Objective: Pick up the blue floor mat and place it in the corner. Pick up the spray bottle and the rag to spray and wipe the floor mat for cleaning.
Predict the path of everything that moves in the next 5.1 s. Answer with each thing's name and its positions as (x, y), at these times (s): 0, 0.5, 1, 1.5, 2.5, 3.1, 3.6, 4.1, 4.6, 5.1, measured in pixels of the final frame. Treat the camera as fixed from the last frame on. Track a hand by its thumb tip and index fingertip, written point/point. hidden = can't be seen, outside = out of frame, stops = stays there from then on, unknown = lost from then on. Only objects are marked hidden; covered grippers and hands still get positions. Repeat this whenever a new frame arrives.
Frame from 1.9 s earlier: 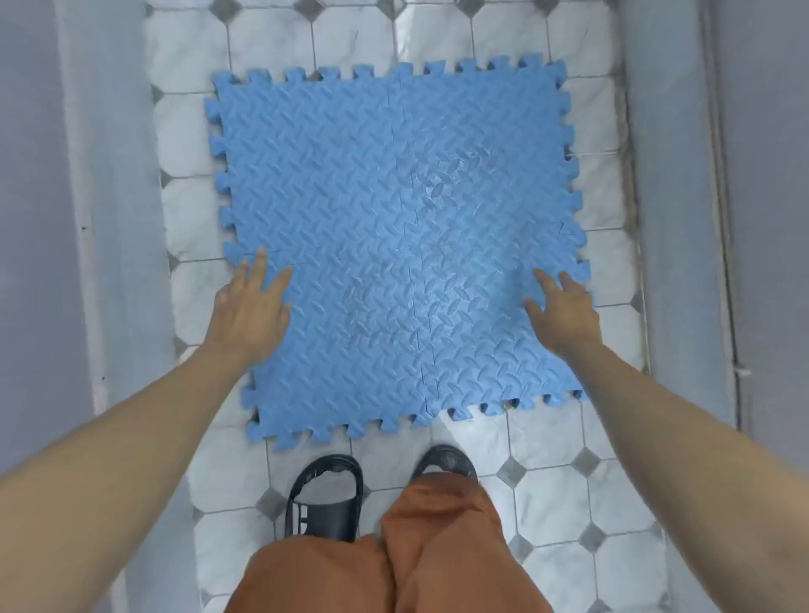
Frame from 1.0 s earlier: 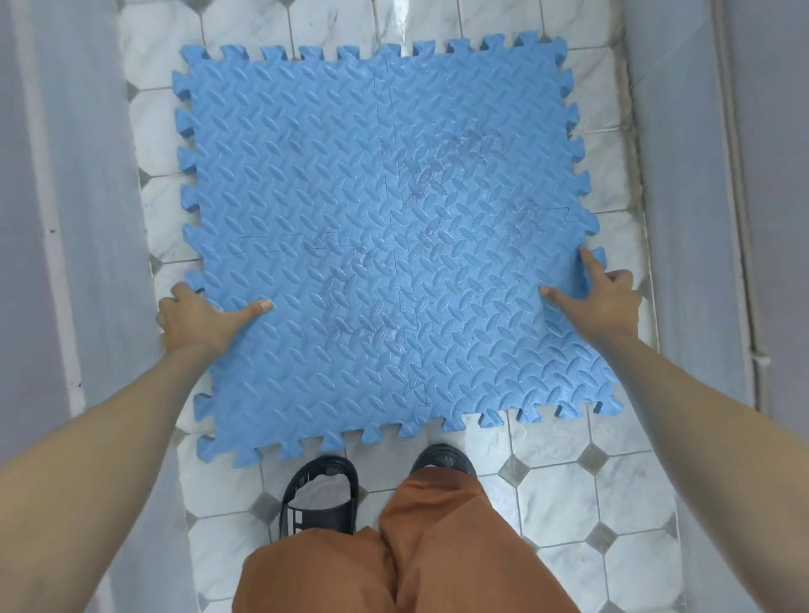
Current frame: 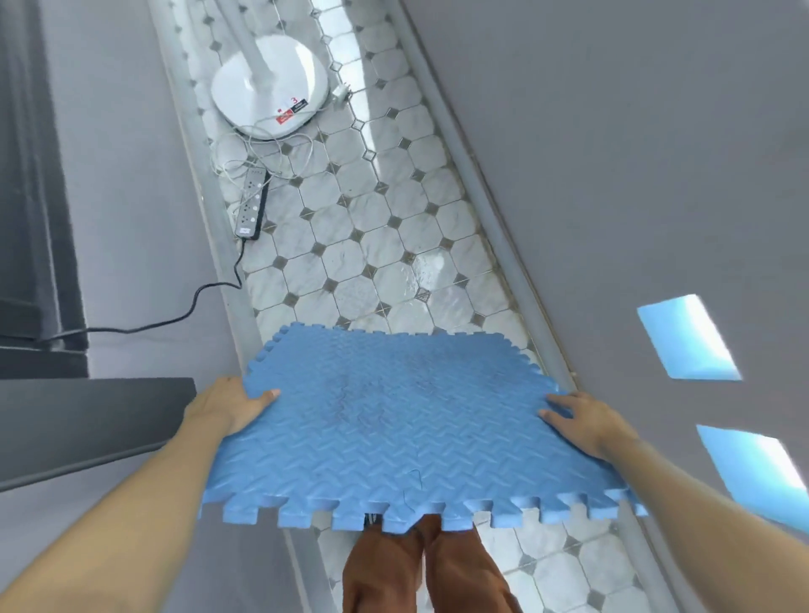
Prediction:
blue foam floor mat: (407, 407) (446, 462) outside outside outside outside outside stops
left hand: (279, 388)/(247, 381) (293, 393)/(260, 342) (436, 472)/(411, 376) outside outside outside outside outside unknown
right hand: (542, 407)/(547, 395) (651, 557)/(652, 534) outside outside outside outside outside outside unknown

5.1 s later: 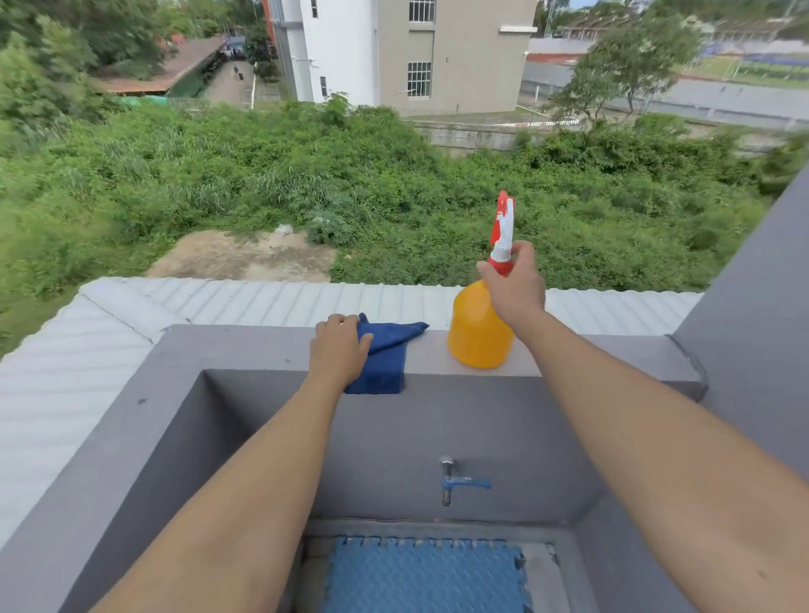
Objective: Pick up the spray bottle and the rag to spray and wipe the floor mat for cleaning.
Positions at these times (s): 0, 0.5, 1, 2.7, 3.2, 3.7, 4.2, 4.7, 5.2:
dark blue rag: (382, 354) (384, 369) (348, 545) outside outside outside outside outside outside
orange spray bottle: (483, 316) (481, 328) outside outside outside outside outside outside outside
left hand: (366, 331)/(353, 319) (375, 368)/(368, 368) (328, 553)/(339, 492) outside unknown
right hand: (482, 262)/(502, 253) (486, 280)/(499, 268) (490, 533)/(488, 557) outside outside outside outside outside outside

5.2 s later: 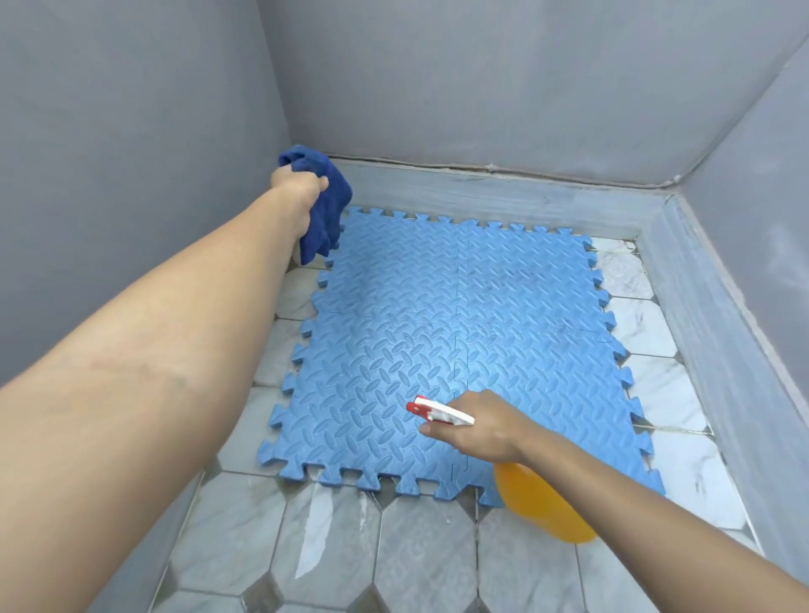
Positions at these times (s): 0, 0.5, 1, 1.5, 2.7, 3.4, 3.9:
dark blue rag: (322, 200) (407, 234) (396, 314) (432, 300) (394, 328) (403, 355) (404, 353)
orange spray bottle: (537, 493) (572, 520) (583, 529) (619, 582) (638, 573) (600, 517) (669, 549)
left hand: (331, 228)/(322, 227) (377, 233)/(397, 236) (370, 302)/(391, 298) (401, 315)/(420, 280) (394, 353)/(401, 315) (398, 382)/(409, 347) (404, 377)/(411, 346)
right hand: (418, 426)/(459, 438) (491, 400)/(529, 423) (539, 389)/(559, 423) (558, 428)/(578, 462) (582, 456)/(608, 491) (558, 398)/(575, 421) (670, 438)/(683, 451)

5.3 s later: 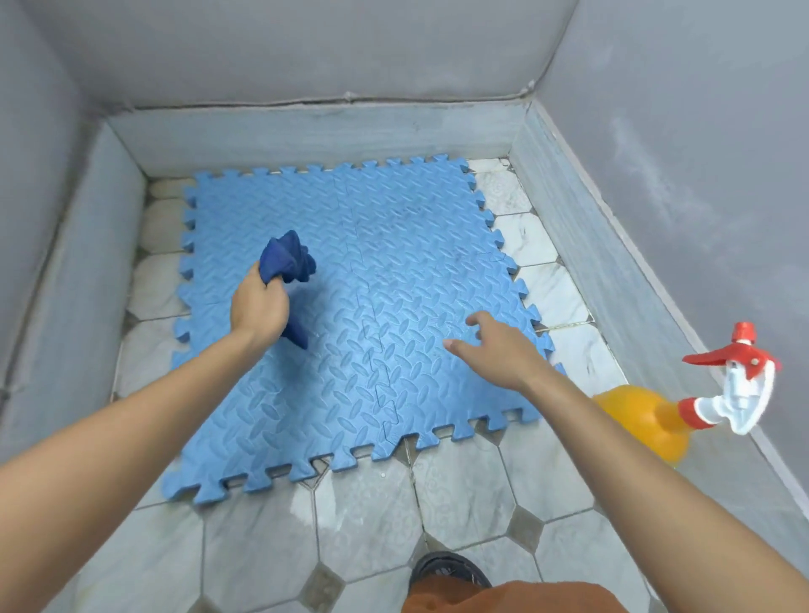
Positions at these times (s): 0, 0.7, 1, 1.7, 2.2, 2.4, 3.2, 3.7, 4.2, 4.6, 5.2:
dark blue rag: (288, 272) (208, 193) (235, 217) (334, 183) (294, 182) (409, 196) (407, 183) (249, 209) (301, 198) (430, 194) (229, 251)
left hand: (271, 277)/(285, 273) (204, 192)/(191, 190) (269, 205)/(236, 192) (355, 199)/(344, 169) (335, 186)/(314, 168) (439, 214)/(436, 190) (419, 201)/(428, 176) (283, 229)/(265, 206) (334, 210)/(322, 184) (465, 209)/(463, 188) (252, 272)/(225, 266)
right hand: (445, 340)/(467, 325) (390, 273)/(403, 249) (390, 275)/(403, 255) (393, 276)/(404, 255) (392, 274)/(406, 249) (392, 276)/(405, 252) (395, 275)/(407, 250) (394, 273)/(407, 250) (392, 274)/(405, 249) (395, 277)/(402, 254) (398, 278)/(408, 252)

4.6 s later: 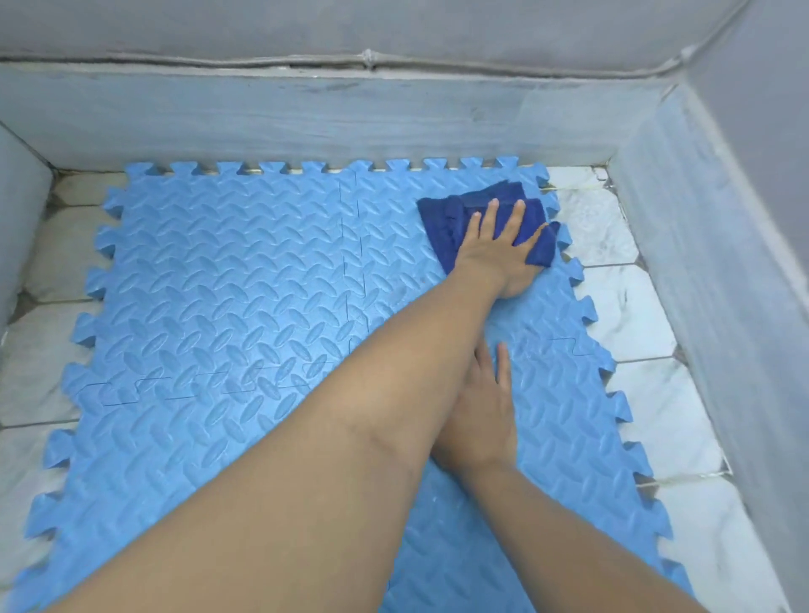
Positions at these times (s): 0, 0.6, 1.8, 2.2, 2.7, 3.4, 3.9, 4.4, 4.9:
dark blue rag: (487, 227) (155, 326) (288, 328) (324, 366) (430, 534) outside outside (460, 405) outside
left hand: (542, 263)/(540, 222) (191, 358)/(158, 334) (292, 342)/(278, 302) (372, 351)/(357, 302) (415, 484)/(421, 424) (332, 565)/(335, 486) (265, 576)/(244, 499) (491, 370)/(470, 321) (438, 588)/(466, 517)
right hand: (421, 383)/(434, 332) (425, 384)/(445, 333) (568, 440)/(585, 397) (562, 444)/(581, 396) (586, 446)/(595, 400) (578, 451)/(592, 399) (578, 446)/(590, 398) (616, 586)/(641, 533) (626, 589)/(645, 535)

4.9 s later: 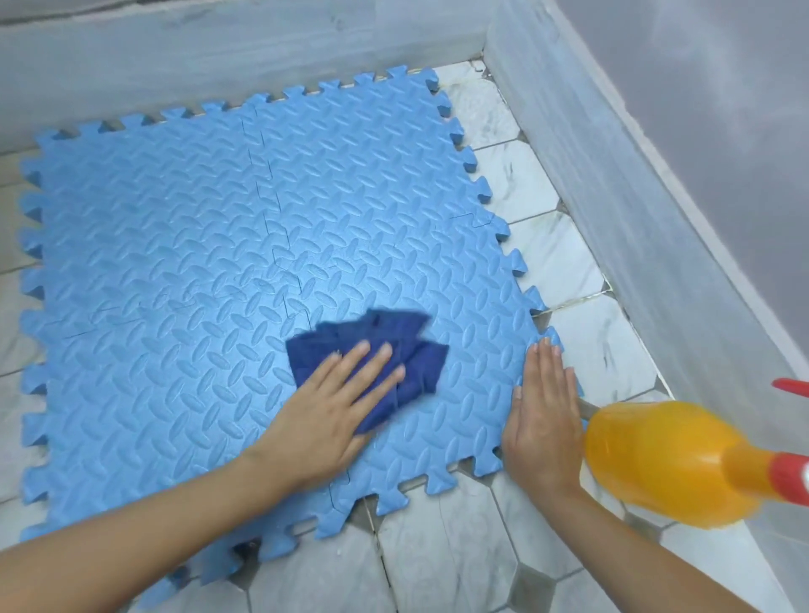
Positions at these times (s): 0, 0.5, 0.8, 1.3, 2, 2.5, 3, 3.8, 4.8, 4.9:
dark blue rag: (367, 364) (447, 324) (267, 302) (137, 283) (94, 236) outside stops
left hand: (376, 421)/(391, 365) (472, 379)/(484, 333) (292, 363)/(296, 310) (248, 327)/(228, 274) (240, 271)/(225, 228) (135, 271)/(162, 284) outside outside outside outside
right hand: (525, 387)/(539, 347) (529, 387)/(541, 347) (520, 368)/(531, 335) (461, 325)/(473, 286) (460, 329)/(484, 296) (252, 32)/outside unknown

